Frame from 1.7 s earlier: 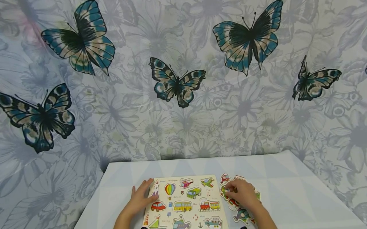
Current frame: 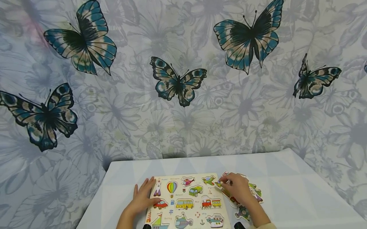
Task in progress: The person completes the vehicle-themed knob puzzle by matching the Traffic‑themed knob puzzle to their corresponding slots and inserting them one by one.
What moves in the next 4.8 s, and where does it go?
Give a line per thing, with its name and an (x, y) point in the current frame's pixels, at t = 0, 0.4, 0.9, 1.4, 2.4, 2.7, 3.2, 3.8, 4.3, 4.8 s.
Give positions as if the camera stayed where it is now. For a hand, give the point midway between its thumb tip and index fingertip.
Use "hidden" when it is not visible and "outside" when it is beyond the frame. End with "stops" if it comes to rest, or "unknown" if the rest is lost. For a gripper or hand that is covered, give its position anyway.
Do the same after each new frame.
green and yellow airplane puzzle piece: (220, 184) (213, 180) (209, 180) stops
right hand: (221, 185) (214, 180) (209, 181) (208, 181) (208, 182) (208, 180) (219, 173) (228, 174) (225, 177) (226, 179)

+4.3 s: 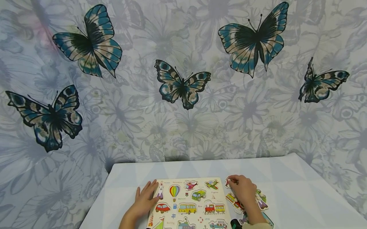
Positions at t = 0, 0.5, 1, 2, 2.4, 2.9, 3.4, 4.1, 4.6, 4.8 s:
pink helicopter puzzle piece: (229, 182) (231, 183) (231, 183) (224, 180) (218, 181) (206, 183) (197, 186) (192, 186) stops
right hand: (229, 182) (230, 184) (230, 184) (224, 181) (217, 181) (205, 183) (197, 184) (191, 185) stops

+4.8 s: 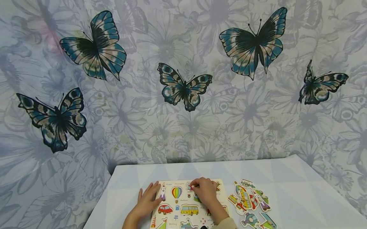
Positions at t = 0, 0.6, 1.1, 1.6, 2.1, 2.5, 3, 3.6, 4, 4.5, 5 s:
right hand: (191, 188) (191, 188) (193, 186) (194, 186) (209, 179) (226, 176) (241, 175) (250, 180) (249, 183) stops

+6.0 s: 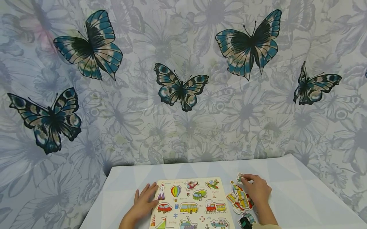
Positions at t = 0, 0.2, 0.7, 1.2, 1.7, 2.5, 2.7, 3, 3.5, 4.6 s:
white and teal ship puzzle piece: (243, 178) (239, 180) (231, 189) (222, 211) (218, 223) stops
right hand: (244, 179) (241, 180) (233, 190) (224, 213) (221, 223) (219, 227) (219, 226) (218, 227) (218, 227) (256, 196)

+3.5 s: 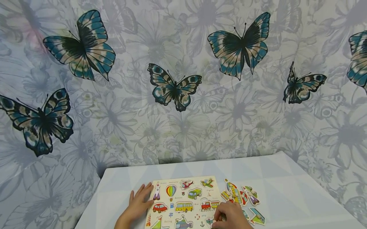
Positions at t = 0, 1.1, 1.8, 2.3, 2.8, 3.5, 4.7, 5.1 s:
white and purple rocket puzzle piece: (252, 197) (251, 195) (250, 195) (250, 195) (250, 196) (247, 193) (204, 186) (191, 190)
right hand: (214, 225) (249, 193) (249, 195) (250, 195) (250, 195) (246, 192) (203, 185) (190, 189)

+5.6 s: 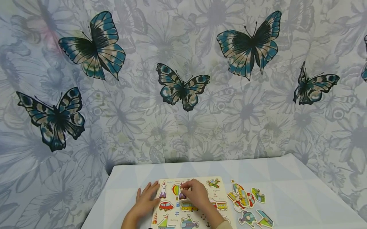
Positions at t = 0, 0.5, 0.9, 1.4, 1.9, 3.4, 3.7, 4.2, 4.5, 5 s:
white and purple rocket puzzle piece: (182, 191) (172, 191) (165, 190) stops
right hand: (180, 191) (169, 191) (164, 188) (162, 190) (162, 190) (173, 185) (187, 181) (217, 175) (231, 177) (237, 183)

